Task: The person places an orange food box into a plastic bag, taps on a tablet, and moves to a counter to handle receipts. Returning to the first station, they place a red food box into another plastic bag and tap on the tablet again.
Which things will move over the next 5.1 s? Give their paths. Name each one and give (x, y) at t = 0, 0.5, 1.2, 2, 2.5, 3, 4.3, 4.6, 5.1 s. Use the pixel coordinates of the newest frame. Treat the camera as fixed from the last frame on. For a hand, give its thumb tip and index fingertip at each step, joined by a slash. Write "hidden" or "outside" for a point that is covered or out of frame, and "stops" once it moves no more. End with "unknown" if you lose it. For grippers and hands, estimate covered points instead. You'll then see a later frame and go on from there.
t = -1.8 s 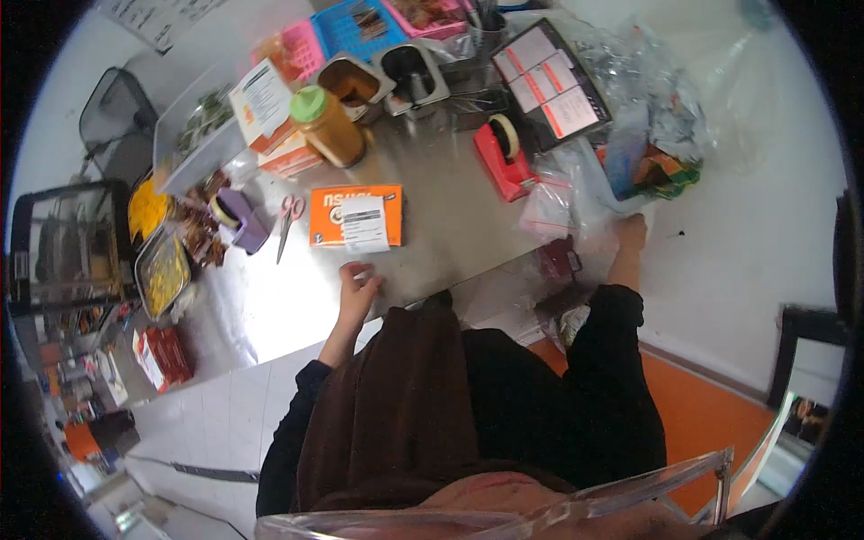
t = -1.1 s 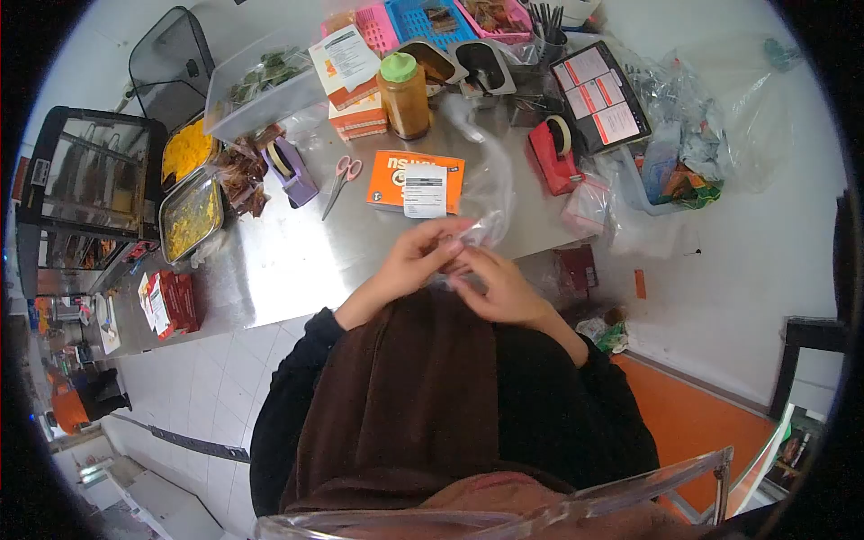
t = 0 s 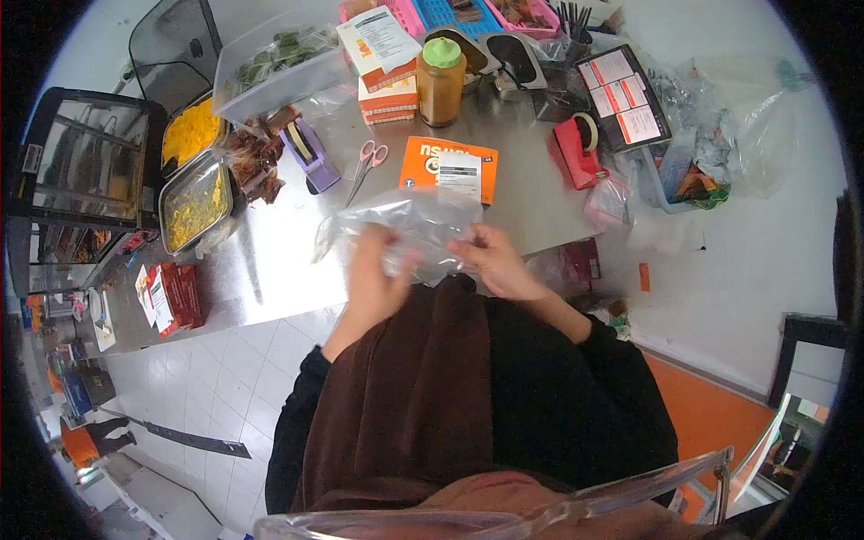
orange food box with receipt: (448, 170) (448, 170) (448, 170) (448, 170) (448, 170) (451, 163) (440, 214) (443, 203) (449, 191)
clear plastic bag: (405, 232) (433, 243) (415, 203) (424, 268) (443, 244) (446, 245) (440, 227) (439, 220) (440, 219)
left hand: (408, 250)/(393, 238) (357, 238)/(361, 251) (301, 243)/(295, 239) (326, 273)/(343, 248) (394, 244)/(396, 251) (412, 160)/(410, 159) (410, 240)/(388, 226) (402, 240)/(380, 234) (408, 241)/(389, 240)
right hand: (455, 244)/(448, 243) (507, 247)/(506, 243) (550, 219)/(544, 202) (519, 283)/(511, 270) (467, 255)/(468, 244) (492, 164)/(484, 164) (481, 241)/(493, 218) (555, 100)/(556, 101) (537, 46)/(546, 48)

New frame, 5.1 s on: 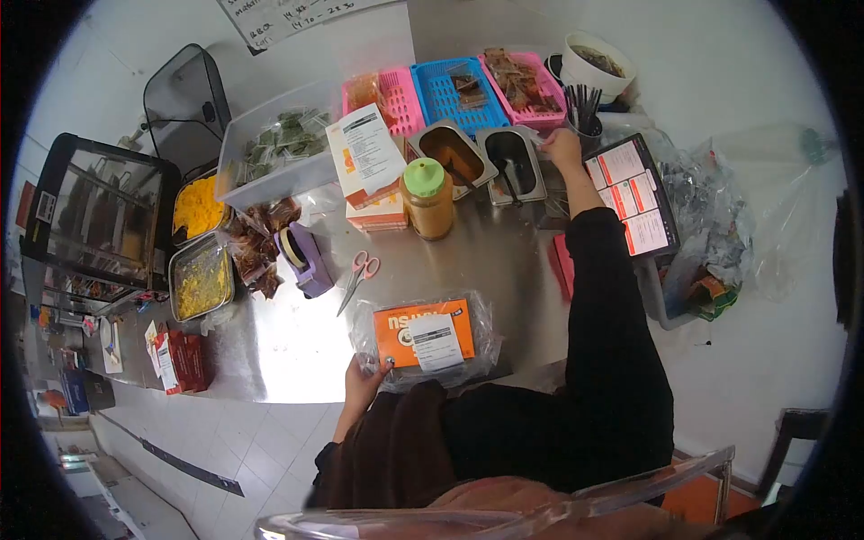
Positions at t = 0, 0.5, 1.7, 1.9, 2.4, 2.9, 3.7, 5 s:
orange food box with receipt: (424, 335) (420, 342) (385, 448) (401, 407) (433, 373) (455, 348) (423, 308) (423, 306)
clear plastic bag: (424, 343) (424, 335) (375, 425) (393, 379) (410, 358) (433, 360) (411, 316) (406, 313)
left hand: (390, 364)/(374, 359) (390, 391)/(397, 392) (343, 441)/(298, 380) (399, 396)/(372, 328) (393, 318)/(409, 310) (419, 322)/(419, 305) (399, 308)/(398, 307) (403, 305)/(393, 294)
right hand: (541, 142)/(550, 144) (426, 357)/(417, 351) (375, 377)/(380, 329) (358, 363)/(369, 305) (462, 405)/(468, 370) (503, 368)/(507, 398) (619, 223)/(623, 206) (563, 201)/(563, 199)

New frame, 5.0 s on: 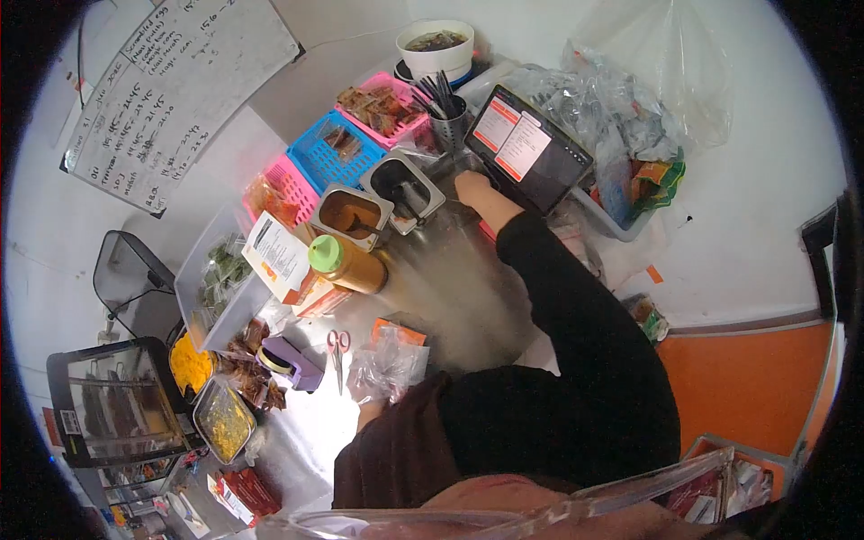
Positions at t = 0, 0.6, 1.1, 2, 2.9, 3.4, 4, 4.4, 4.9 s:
orange food box with receipt: (397, 351) (396, 354) (412, 350) (422, 364) (421, 365) (399, 360) (436, 319) (471, 313) (470, 311)
clear plastic bag: (387, 364) (377, 358) (419, 391) (400, 388) (404, 388) (387, 364) (437, 320) (470, 306) (456, 319)
left hand: (380, 360)/(369, 354) (370, 375)/(371, 371) (411, 405)/(405, 397) (397, 404)/(402, 396) (408, 405)/(409, 398) (385, 388)/(393, 377) (415, 329)/(429, 314) (473, 345)/(448, 317) (307, 467)/(294, 468)
right hand: (466, 190)/(466, 188) (440, 228)/(440, 225) (416, 388)/(411, 384) (413, 400)/(402, 391) (413, 391)/(409, 387) (538, 344)/(539, 346) (648, 356)/(648, 353) (615, 358)/(615, 353) (430, 430)/(426, 431)

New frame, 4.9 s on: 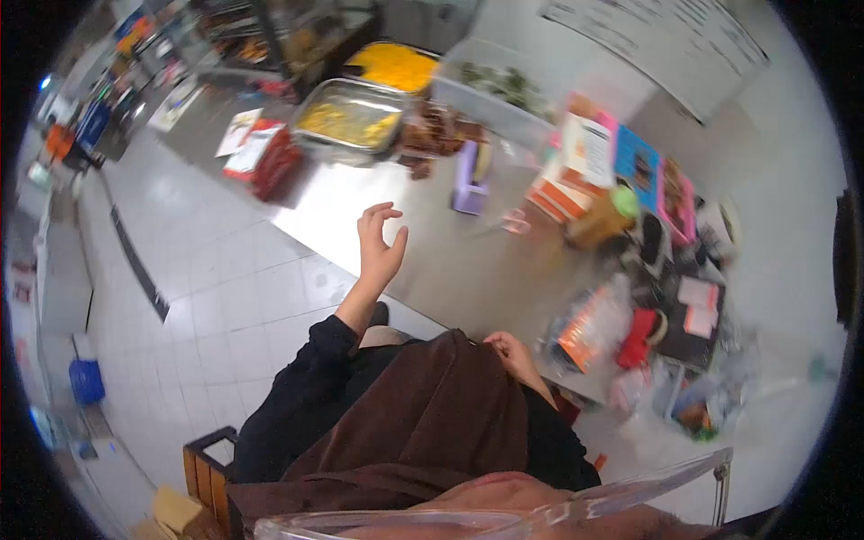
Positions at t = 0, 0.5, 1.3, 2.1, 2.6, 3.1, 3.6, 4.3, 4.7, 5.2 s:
stack of red food boxes with receipt: (263, 157) (263, 157) (389, 233) (429, 225) stops
clear plastic bag: hidden hidden hidden (631, 435) (629, 438) (661, 449) (515, 334) (482, 306) (478, 324) (521, 344)
left hand: (390, 231)/(384, 215) (211, 150)/(217, 157) (357, 233)/(360, 218) (379, 227)/(380, 219) (419, 236)/(421, 231) (472, 273)/(474, 269) (510, 341)/(522, 313) (461, 298)/(471, 290) (479, 309)/(490, 292) (499, 336)/(518, 312)
right hand: (482, 350)/(477, 346) (330, 239)/(330, 241) (399, 248)/(422, 235) (643, 436)/(651, 440) (633, 451)/(641, 450) (698, 456)/(703, 458) (518, 366)/(532, 346) (491, 327)/(504, 319) (494, 325)/(500, 314) (537, 345)/(546, 328)

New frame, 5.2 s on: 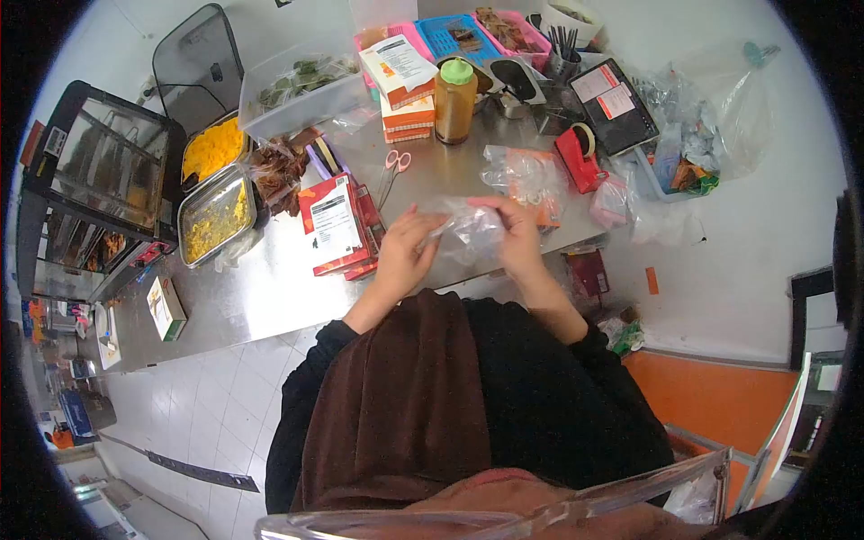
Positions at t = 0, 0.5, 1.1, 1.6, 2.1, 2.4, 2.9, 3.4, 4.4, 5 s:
stack of red food boxes with receipt: (337, 225) (337, 225) (337, 225) (337, 225) (337, 225) (337, 225) (337, 225) (337, 225) (342, 250) (264, 281)
clear plastic bag: (466, 232) (450, 261) (475, 223) (413, 223) (337, 220) (350, 273) (295, 315) (280, 287) stops
left hand: (447, 242)/(441, 213) (442, 226)/(410, 233) (464, 222)/(460, 215) (297, 227)/(297, 233) (247, 322)/(245, 323) (285, 350)/(284, 333) (236, 372)/(237, 357) (245, 331)/(243, 328) (321, 281)/(333, 278) (226, 312)/(234, 312)
right hand: (479, 221)/(470, 204) (480, 236)/(475, 209) (483, 219)/(477, 213) (531, 220)/(538, 197) (463, 174)/(460, 153) (416, 201)/(408, 192) (296, 251)/(297, 241) (284, 301)/(281, 295) (348, 204)/(353, 204) (274, 235)/(287, 232)

